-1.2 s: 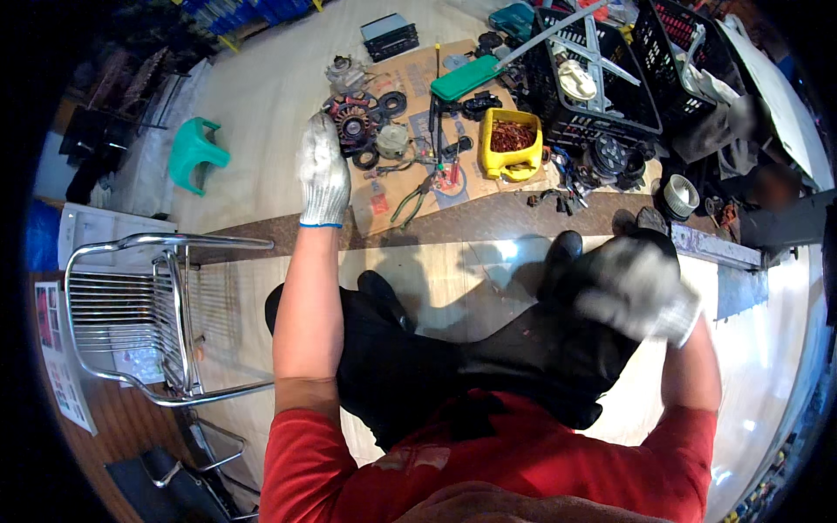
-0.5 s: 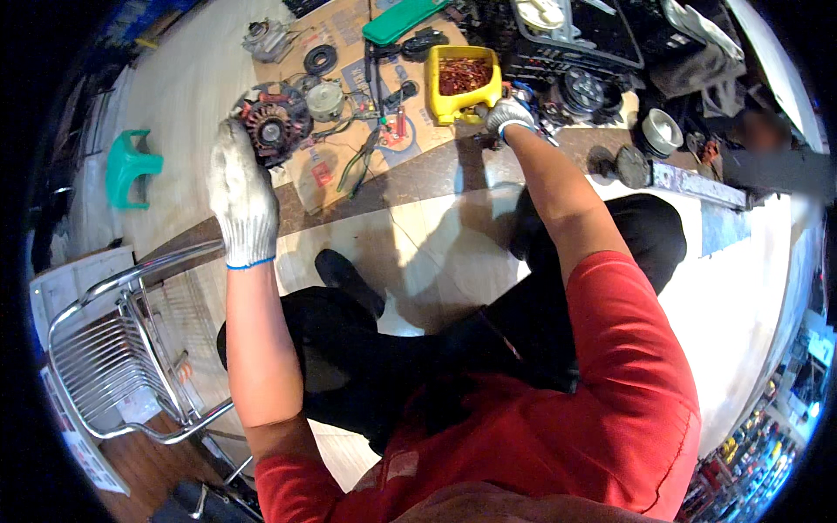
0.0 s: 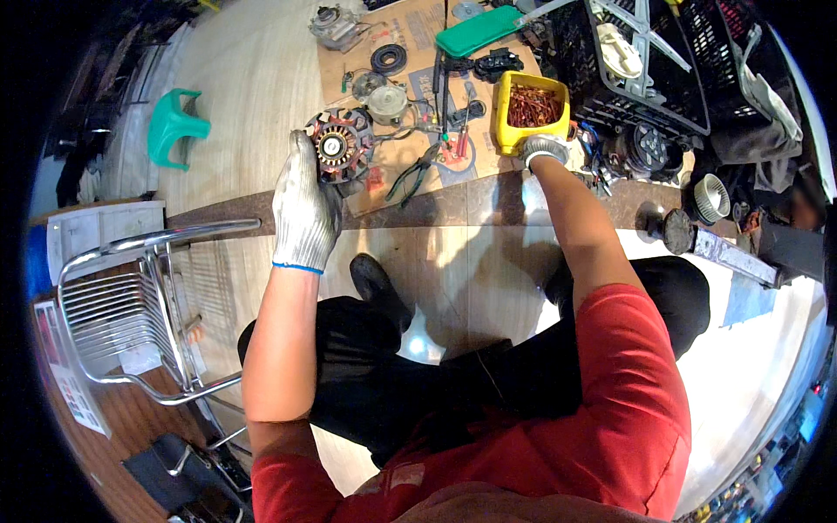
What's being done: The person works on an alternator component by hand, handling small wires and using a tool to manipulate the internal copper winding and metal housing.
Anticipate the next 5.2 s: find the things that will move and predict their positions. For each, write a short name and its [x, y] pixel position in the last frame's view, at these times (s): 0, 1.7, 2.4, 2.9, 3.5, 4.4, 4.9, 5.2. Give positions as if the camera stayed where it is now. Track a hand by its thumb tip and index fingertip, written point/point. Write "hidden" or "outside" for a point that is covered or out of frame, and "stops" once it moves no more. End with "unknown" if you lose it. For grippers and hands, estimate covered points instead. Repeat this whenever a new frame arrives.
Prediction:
round alternator component with copper windings: [333, 146] [372, 132] [390, 135] [389, 137] [396, 136] [402, 137] [409, 134] [409, 135]
left hand: [294, 132]/[334, 123] [314, 125]/[364, 97] [330, 125]/[375, 104] [334, 128]/[374, 104] [340, 125]/[382, 108] [351, 131]/[381, 111] [320, 128]/[392, 102] [316, 129]/[394, 105]
right hand: [531, 135]/[538, 135] [484, 181]/[483, 110] [474, 182]/[481, 111] [465, 190]/[483, 125] [473, 188]/[492, 127] [469, 200]/[490, 150] [480, 193]/[498, 150] [482, 188]/[503, 154]

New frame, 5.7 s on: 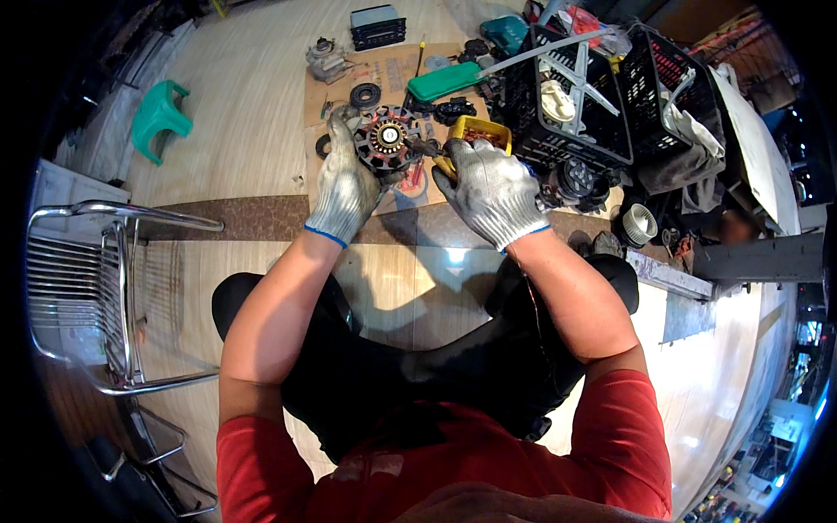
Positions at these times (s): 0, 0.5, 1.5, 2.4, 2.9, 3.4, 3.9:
round alternator component with copper windings: [388, 137] [392, 136] [394, 134] [384, 130] [378, 133] [370, 134] [362, 140]
yellow-handled pliers: [441, 158] [442, 158] [444, 158] [458, 139] hidden hidden hidden
left hand: [333, 118]/[384, 115] [329, 117]/[381, 114] [330, 117]/[384, 114] [339, 115]/[382, 110] [333, 113]/[380, 109] [311, 118]/[372, 114] [306, 120]/[360, 119]
right hand: [442, 173]/[460, 156] [444, 173]/[460, 154] [443, 172]/[461, 155] [455, 155]/[474, 145] [485, 186]/[498, 179] [487, 198]/[502, 183] [501, 180]/[509, 180]

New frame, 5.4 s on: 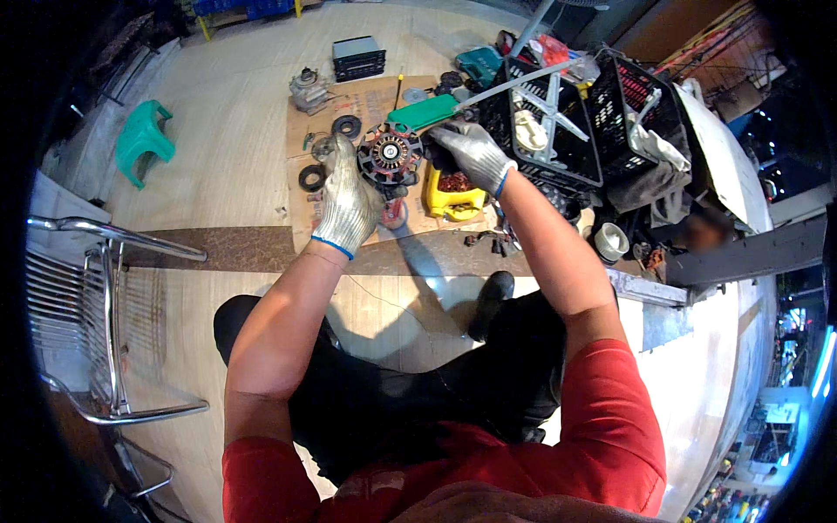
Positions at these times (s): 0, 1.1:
round alternator component with copper windings: [390, 153] [403, 168]
left hand: [339, 133]/[382, 128] [357, 144]/[397, 148]
right hand: [429, 131]/[424, 142] [430, 160]/[430, 178]

